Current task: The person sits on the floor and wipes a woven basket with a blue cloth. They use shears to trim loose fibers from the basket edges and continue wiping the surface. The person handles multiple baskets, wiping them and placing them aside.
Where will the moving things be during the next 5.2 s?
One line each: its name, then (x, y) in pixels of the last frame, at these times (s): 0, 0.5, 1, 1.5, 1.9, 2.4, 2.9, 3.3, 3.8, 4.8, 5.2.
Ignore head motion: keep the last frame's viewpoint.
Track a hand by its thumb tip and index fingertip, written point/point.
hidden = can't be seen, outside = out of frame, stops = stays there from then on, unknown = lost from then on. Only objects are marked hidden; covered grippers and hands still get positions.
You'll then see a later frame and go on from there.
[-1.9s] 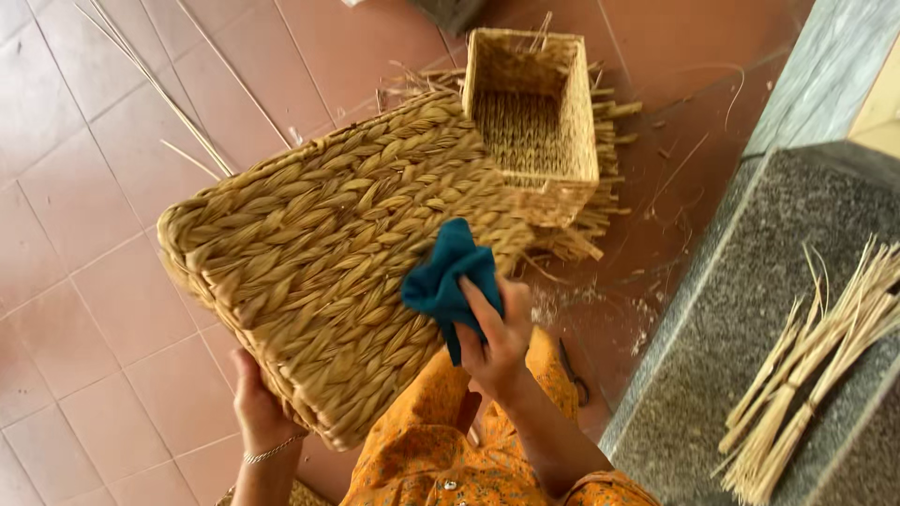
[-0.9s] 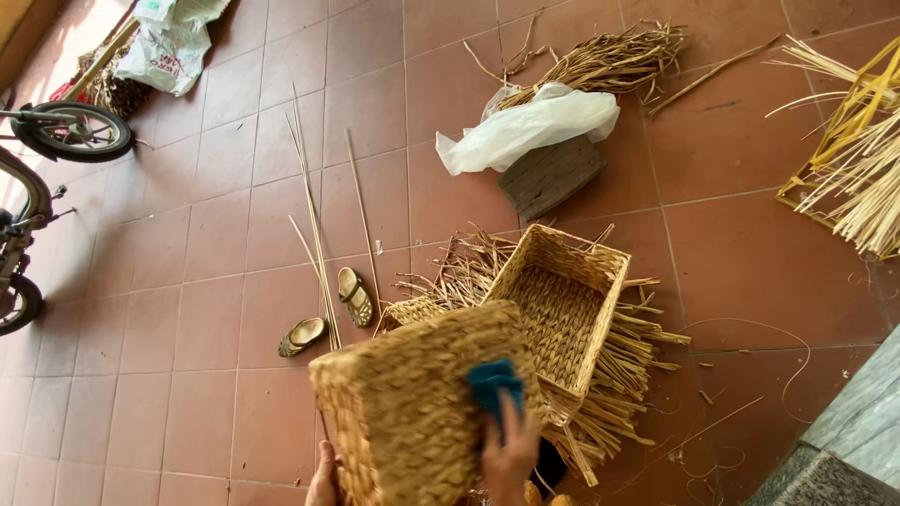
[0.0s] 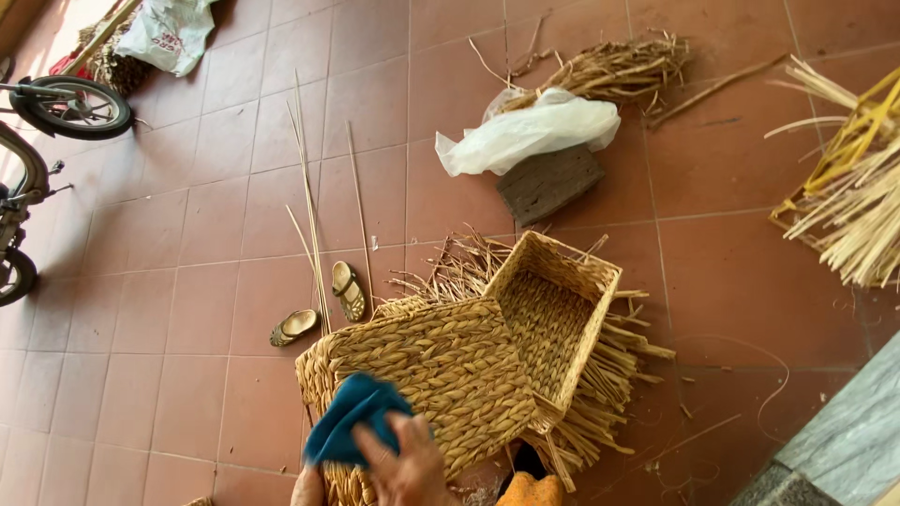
woven basket with cut-out handles: (415, 394) (421, 442) outside outside outside outside outside outside outside outside outside
blue cloth: (354, 419) (524, 371) outside outside outside outside outside outside outside outside outside
left hand: (318, 427)/(352, 422) (317, 460)/(354, 476) outside outside outside outside outside outside outside outside outside
right hand: (384, 433)/(386, 408) (519, 392)/(532, 372) outside outside outside outside outside outside outside outside outside

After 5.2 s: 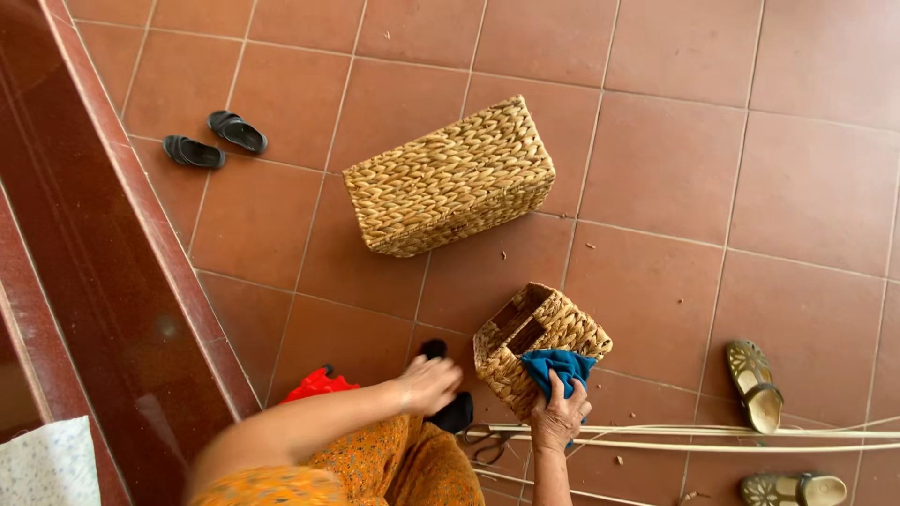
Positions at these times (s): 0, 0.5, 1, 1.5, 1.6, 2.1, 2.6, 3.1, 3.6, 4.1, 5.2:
woven basket with cut-out handles: (539, 349) (545, 341) (543, 347) (543, 326) (539, 325) (531, 321) (489, 330) (472, 335) (494, 336) (516, 328) (518, 332)
blue cloth: (557, 371) (559, 359) (562, 370) (566, 347) (569, 352) (567, 358) (525, 363) (492, 372) (515, 355) (536, 327) (497, 333)
red plastic stool: (318, 391) (330, 404) (364, 426) (420, 376) stops
left hand: (444, 397)/(445, 383) (361, 477)/(373, 467) (434, 458)/(439, 460) (476, 293)/(482, 303) (510, 268)/(518, 281) (544, 269)/(552, 282) (499, 279)/(508, 289) (451, 288)/(463, 296) (467, 304)/(458, 315) (471, 308)/(462, 317) (470, 308)/(465, 311)
right hand: (542, 392)/(548, 368) (545, 386)/(553, 363) (548, 387)/(557, 368) (552, 369)/(567, 355) (556, 361)/(573, 354) (561, 362)/(579, 357) (528, 360)/(535, 355) (492, 375)/(503, 365) (498, 373)/(510, 362) (544, 332)/(551, 324) (499, 344)/(499, 331)

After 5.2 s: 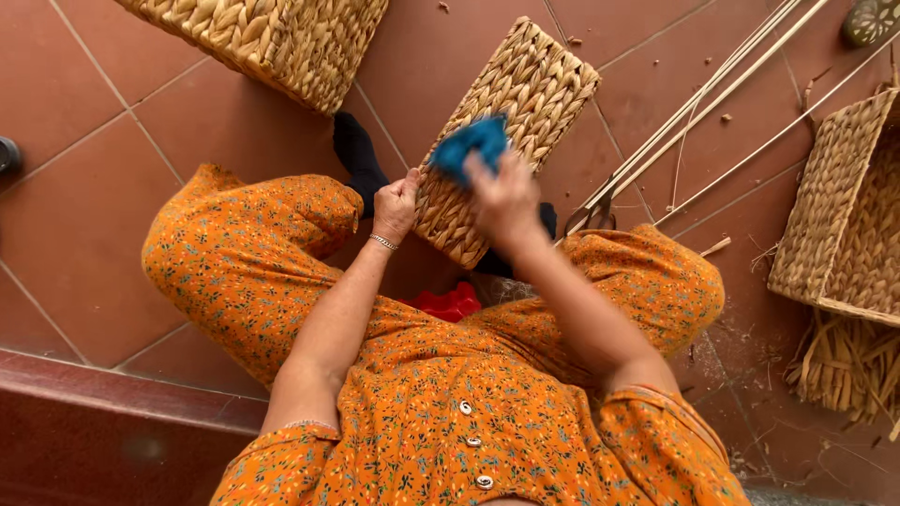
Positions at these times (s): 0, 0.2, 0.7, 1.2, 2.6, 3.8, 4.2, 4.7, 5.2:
woven basket with cut-out handles: (503, 141) (508, 126) (487, 134) (495, 127) (446, 187) (484, 140) (534, 106) (529, 121) (510, 123)
blue cloth: (468, 148) (451, 206) (546, 61) (445, 208) (458, 235) (545, 224) (611, 202) (572, 168) (613, 145)
left hand: (416, 170)/(420, 183) (416, 167)/(417, 185) (413, 164)/(418, 174) (416, 158)/(415, 173) (367, 206)/(380, 212) (423, 101)/(398, 146) (496, 191)/(481, 181) (451, 146)/(417, 134) (438, 142)/(435, 149)
right hand: (487, 162)/(469, 141) (457, 233)/(439, 216) (543, 92)/(545, 61) (449, 248)/(443, 221) (472, 248)/(451, 240) (559, 227)/(551, 202) (637, 207)/(625, 187) (563, 192)/(560, 170) (625, 169)/(613, 149)

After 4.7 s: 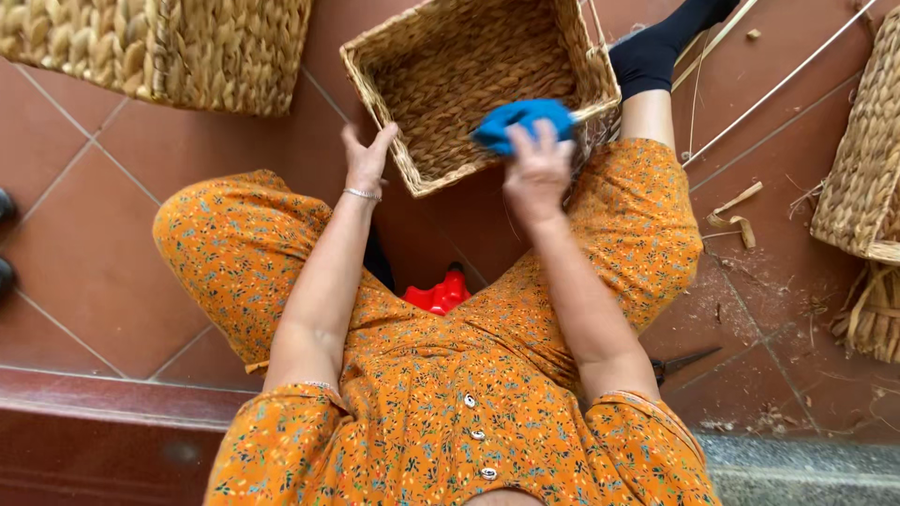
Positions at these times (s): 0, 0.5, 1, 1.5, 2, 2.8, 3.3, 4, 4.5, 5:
woven basket with cut-out handles: (478, 82) (462, 88) (460, 76) (469, 87) (489, 100) (508, 107) (445, 82) (477, 63) (478, 48) (489, 52)
blue cloth: (523, 126) (566, 93) (432, 176) (575, 120) (611, 37) (667, 70) (610, 61) (517, 155) (502, 117) (547, 81)
left hand: (395, 122)/(360, 114) (384, 119)/(388, 128) (398, 132)/(385, 127) (400, 147)/(375, 117) (403, 167)/(399, 108) (403, 178)/(416, 116) (345, 147)/(342, 59) (446, 96)/(439, 13) (471, 125)/(481, 83) (467, 133)/(475, 79)
right hand: (518, 155)/(509, 130) (584, 119)/(566, 98) (449, 193)/(425, 179) (574, 127)/(586, 103) (607, 42)/(641, 1) (652, 84)/(690, 53) (600, 85)/(636, 50) (526, 162)/(524, 136) (495, 135)/(487, 124) (522, 108)/(522, 77)

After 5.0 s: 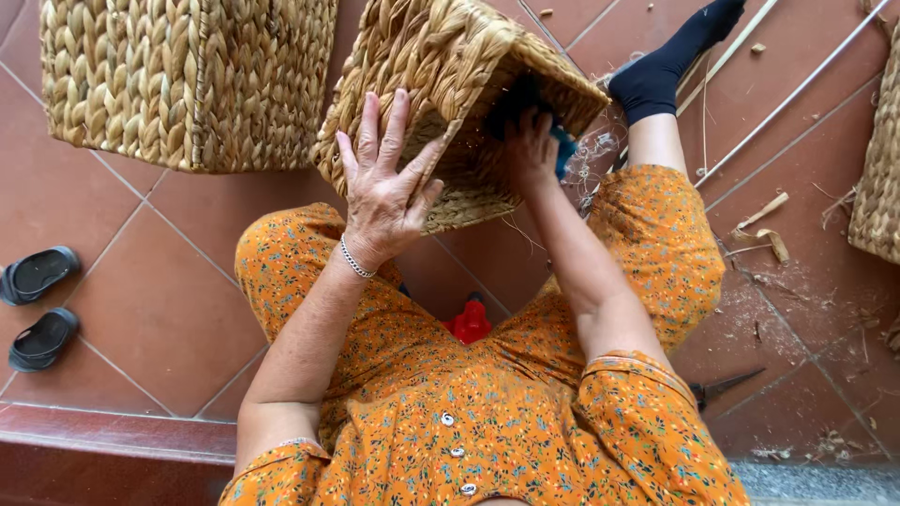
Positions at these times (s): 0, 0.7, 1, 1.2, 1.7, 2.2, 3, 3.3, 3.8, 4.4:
woven basket with cut-out handles: (453, 110) (456, 116) (447, 110) (440, 101) (434, 108) (453, 125) (467, 136) (473, 135) (477, 136) (460, 143)
blue cloth: (532, 119) (452, 220) (498, 168) (461, 153) (451, 210) (439, 191) (457, 181) (491, 175) (459, 178) (544, 147)
left hand: (439, 182)/(441, 135) (450, 192)/(371, 112) (453, 195)/(370, 113) (458, 198)/(376, 112) (454, 194)/(381, 111) (452, 192)/(385, 105) (436, 189)/(380, 106) (430, 187)/(374, 104) (412, 182)/(365, 105) (363, 184)/(333, 124)
right hand: (510, 146)/(508, 116) (449, 224)/(444, 204) (501, 157)/(501, 139) (482, 112)/(459, 100) (440, 197)/(433, 185) (435, 199)/(430, 181) (466, 201)/(463, 183) (494, 193)/(501, 180) (475, 208)/(473, 191) (549, 144)/(554, 128)

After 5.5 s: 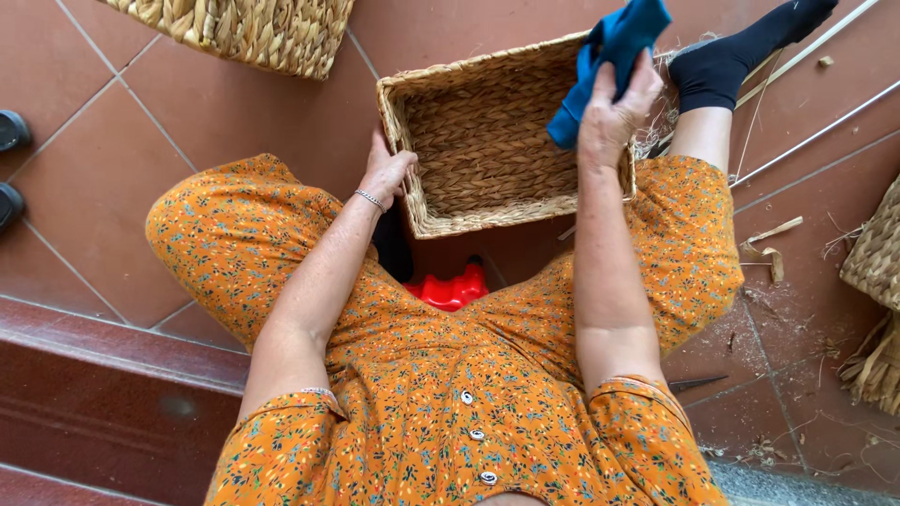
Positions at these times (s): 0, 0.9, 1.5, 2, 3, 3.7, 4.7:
woven basket with cut-out handles: (503, 138) (503, 143) (526, 78) (537, 64) (533, 62) (535, 71) (531, 77)
blue cloth: (607, 63) (676, 98) (725, 80) (490, 69) (430, 115) (455, 132) (539, 169)
left hand: (410, 169)/(389, 132) (402, 138)/(391, 111) (440, 147)/(381, 97) (458, 172)/(388, 98) (449, 171)/(417, 107) (457, 169)/(430, 108) (462, 152)/(403, 98)
right hand: (601, 67)/(641, 45) (681, 88)/(697, 58) (714, 88)/(747, 60) (480, 104)/(470, 81) (446, 140)/(426, 124) (462, 162)/(437, 141) (605, 258)/(614, 243)

